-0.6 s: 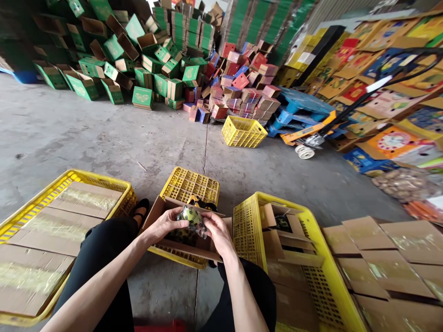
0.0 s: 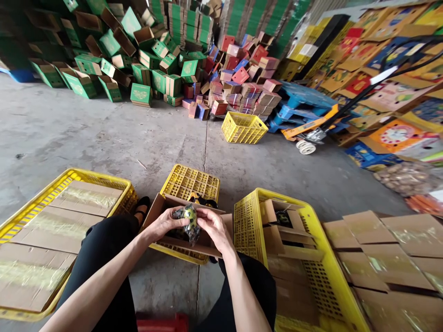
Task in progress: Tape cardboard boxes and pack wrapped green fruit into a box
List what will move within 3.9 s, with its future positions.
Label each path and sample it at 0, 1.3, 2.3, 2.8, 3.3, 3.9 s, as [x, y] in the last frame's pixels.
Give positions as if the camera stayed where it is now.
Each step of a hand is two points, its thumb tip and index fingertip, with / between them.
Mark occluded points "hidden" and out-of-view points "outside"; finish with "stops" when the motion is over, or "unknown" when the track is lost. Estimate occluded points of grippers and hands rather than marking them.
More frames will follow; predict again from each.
plastic-wrapped green fruit: [190, 219] [193, 220] [198, 215] [200, 224] [183, 225] [185, 223]
left hand: [189, 221]/[193, 213] [191, 227]/[196, 212] [183, 209]/[184, 203] [176, 214]/[181, 208] [172, 226]/[182, 215] [175, 218]/[176, 217]
right hand: [197, 218]/[196, 210] [202, 213]/[201, 215] [209, 212]/[208, 212] [210, 220]/[204, 219] [188, 241]/[182, 219] [199, 231]/[191, 216]

